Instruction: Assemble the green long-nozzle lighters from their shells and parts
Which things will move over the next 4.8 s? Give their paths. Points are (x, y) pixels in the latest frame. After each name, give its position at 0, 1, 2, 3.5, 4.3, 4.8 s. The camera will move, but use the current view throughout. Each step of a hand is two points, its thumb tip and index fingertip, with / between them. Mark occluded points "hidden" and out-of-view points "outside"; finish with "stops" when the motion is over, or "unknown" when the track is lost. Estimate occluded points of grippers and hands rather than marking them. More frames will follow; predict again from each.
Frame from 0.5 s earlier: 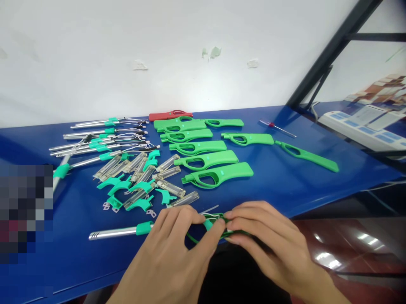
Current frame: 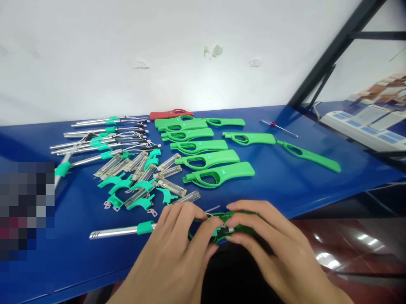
left hand: (203, 236)/(220, 224) (201, 238)/(219, 224) (202, 240)/(214, 231) (193, 241)/(212, 227) (190, 240)/(212, 225) (189, 243)/(212, 228)
right hand: (235, 229)/(228, 223) (242, 232)/(229, 230) (238, 230)/(228, 225) (228, 213)/(209, 215) (223, 217)/(204, 215) (223, 216)/(204, 209)

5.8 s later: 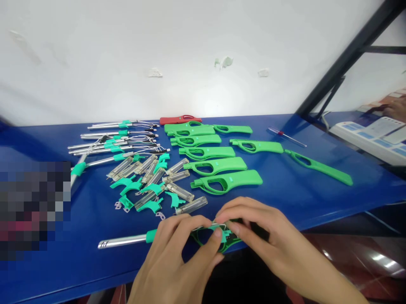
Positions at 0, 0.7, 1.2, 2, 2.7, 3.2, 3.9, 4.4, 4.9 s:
clear plastic fuel tank: (193, 205) (193, 205) (193, 205) (210, 194) (233, 158) (236, 157) (225, 173) (230, 178) (230, 175)
small metal valve lever: hidden hidden hidden hidden hidden hidden (189, 163) (203, 166) (212, 169)
left hand: (199, 244)/(220, 234) (199, 242)/(221, 234) (174, 238)/(198, 223) (157, 203)/(163, 214) (161, 206)/(168, 214) (162, 202)/(171, 215) (190, 159)/(196, 167) (202, 162)/(210, 164) (212, 165)/(217, 168)
right hand: (228, 222)/(212, 220) (238, 221)/(216, 226) (234, 212)/(220, 211) (214, 197)/(212, 193) (227, 167)/(226, 171) (232, 166)/(229, 169) (225, 179)/(211, 172) (226, 180)/(215, 177) (227, 175)/(216, 173)

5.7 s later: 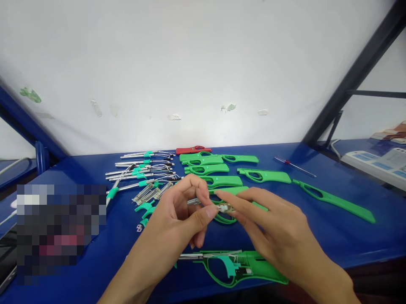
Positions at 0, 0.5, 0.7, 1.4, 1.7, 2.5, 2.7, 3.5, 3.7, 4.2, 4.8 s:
green lighter body with long metal nozzle: (225, 263) (225, 263) (225, 263) (225, 263) (225, 263) (225, 263) (225, 263) (237, 262) stops
clear plastic fuel tank: (231, 209) (229, 204) (226, 202) (233, 205) (232, 206) (227, 213) (241, 207) (253, 245) (251, 244) stops
small metal valve lever: (216, 208) (177, 185) (189, 184) (219, 203) (218, 206) (216, 212) (228, 207) (243, 245) stops
left hand: (231, 211)/(209, 204) (188, 186)/(176, 182) (190, 181)/(188, 182) (234, 196)/(210, 202) (230, 202)/(203, 206) (226, 218)/(183, 218) (235, 203)/(213, 211) (224, 243)/(235, 253) (222, 245)/(235, 251) (224, 247)/(238, 253) (225, 248)/(239, 254)
right hand: (239, 208)/(219, 194) (234, 207)/(214, 195) (229, 205)/(216, 195) (237, 207)/(220, 202) (237, 207)/(218, 201) (237, 212)/(213, 205) (248, 208)/(231, 206) (256, 239)/(241, 240) (255, 239)/(241, 237) (255, 242)/(240, 238) (254, 241)/(243, 240)

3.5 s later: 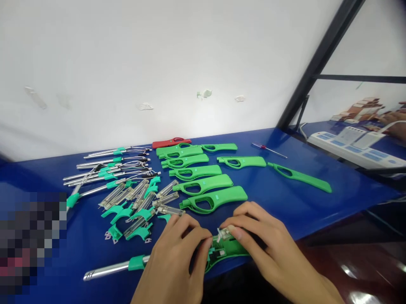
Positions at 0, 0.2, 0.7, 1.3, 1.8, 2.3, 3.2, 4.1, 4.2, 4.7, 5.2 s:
clear plastic fuel tank: (229, 232) (227, 232) (228, 233) (226, 234) (225, 235) (224, 235) (223, 237) (224, 239) (224, 239) (228, 235) (227, 240)
left hand: (201, 235)/(212, 243) (199, 238)/(212, 241) (201, 240)/(215, 243) (202, 241)/(215, 245) (199, 240)/(211, 243) (200, 241)/(212, 245) (202, 241)/(213, 246) (202, 241)/(214, 244) (204, 242)/(214, 245) (202, 245)/(214, 232) (208, 255)/(212, 244)
right hand: (232, 227)/(218, 229) (231, 226)/(217, 227) (231, 229)/(217, 228) (230, 229)/(220, 230) (229, 233)/(217, 228) (227, 235)/(216, 230) (228, 238)/(215, 231) (230, 241)/(219, 234) (230, 240)/(220, 234) (230, 232)/(227, 233) (229, 235)/(226, 236)

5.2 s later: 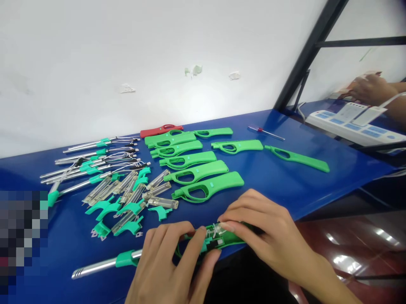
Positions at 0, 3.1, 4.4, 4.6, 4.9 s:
green lighter body with long metal nozzle: (208, 241) (185, 252) (193, 248) (196, 247) (207, 241)
green lighter cover shell: (298, 158) (192, 248) (204, 242) (207, 243) (221, 237)
left hand: (203, 244)/(206, 234) (136, 249)/(159, 236) unknown
right hand: (224, 223)/(221, 224) (238, 249)/(215, 232) (229, 244)/(206, 229) (234, 239)/(211, 231) (243, 230)/(224, 215)

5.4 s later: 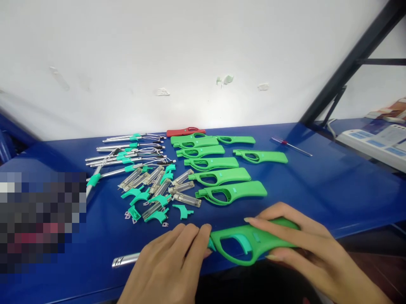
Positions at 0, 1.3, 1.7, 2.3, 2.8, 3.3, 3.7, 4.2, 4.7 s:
green lighter body with long metal nozzle: (233, 245) (221, 233) (222, 250) (224, 258) (213, 248) (204, 242) (202, 244) (202, 244) (201, 235)
green lighter cover shell: (252, 239) (243, 231) (247, 251) (248, 259) hidden hidden hidden hidden hidden
right hand: (265, 247)/(246, 223) (262, 232)/(255, 223) (268, 243)/(255, 232) (258, 271)/(249, 245) (246, 235)/(244, 225) (242, 229)/(241, 222) (240, 230)/(237, 225) (239, 229)/(236, 225) (240, 221)/(235, 219)

